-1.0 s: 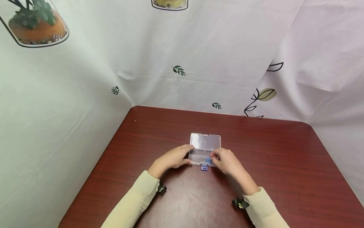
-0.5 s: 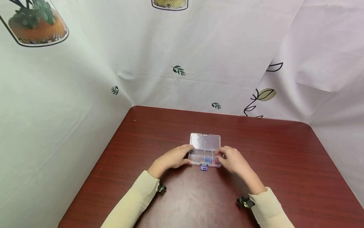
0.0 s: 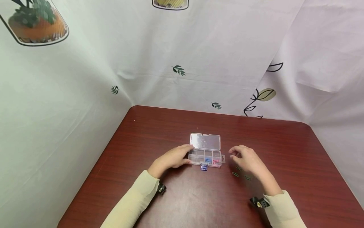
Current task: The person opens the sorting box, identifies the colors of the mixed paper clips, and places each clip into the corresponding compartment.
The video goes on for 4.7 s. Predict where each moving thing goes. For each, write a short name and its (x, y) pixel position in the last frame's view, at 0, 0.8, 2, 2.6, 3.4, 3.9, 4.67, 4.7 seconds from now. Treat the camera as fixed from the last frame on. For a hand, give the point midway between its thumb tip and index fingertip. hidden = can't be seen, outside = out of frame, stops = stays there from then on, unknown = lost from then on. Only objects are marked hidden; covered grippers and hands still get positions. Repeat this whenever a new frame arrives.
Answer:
green paper clip: hidden (238, 168) (238, 168) (238, 168) (238, 166) (236, 161) (225, 159) (225, 159)
right hand: (230, 157) (240, 163) (240, 172) (241, 172) (241, 169) (238, 164) (227, 161) (226, 160)

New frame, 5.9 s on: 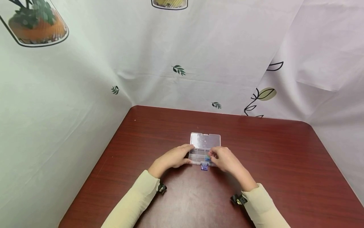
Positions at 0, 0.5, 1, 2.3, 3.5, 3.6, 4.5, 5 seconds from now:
green paper clip: (208, 156) (204, 157) (202, 157) stops
right hand: (209, 158) (204, 158) (202, 158) (230, 159) (245, 178) (246, 179) (249, 180) (249, 176)

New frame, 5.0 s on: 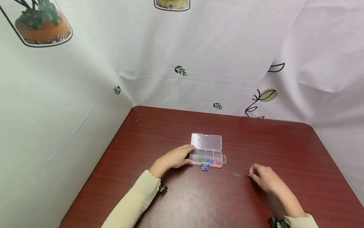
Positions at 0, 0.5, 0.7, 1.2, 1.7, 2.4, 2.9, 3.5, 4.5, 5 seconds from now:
green paper clip: (249, 174) (244, 168) (240, 166) (232, 163) (225, 160) (215, 158) (207, 159) (203, 158) hidden hidden
right hand: (250, 177) (245, 170) (242, 168) (233, 164) (226, 161) (215, 160) (207, 160) (203, 158) (223, 161) (229, 166)

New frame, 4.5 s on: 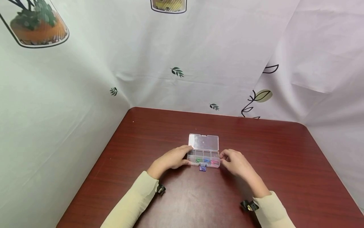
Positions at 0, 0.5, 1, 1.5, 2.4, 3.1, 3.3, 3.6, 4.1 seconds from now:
green paper clip: (234, 174) (234, 174) (234, 174) (234, 174) (233, 174) (227, 167) (223, 165) (217, 162) (209, 159)
right hand: (220, 161) (226, 166) (229, 173) (234, 178) (236, 178) (229, 169) (225, 166) (219, 163) (211, 160)

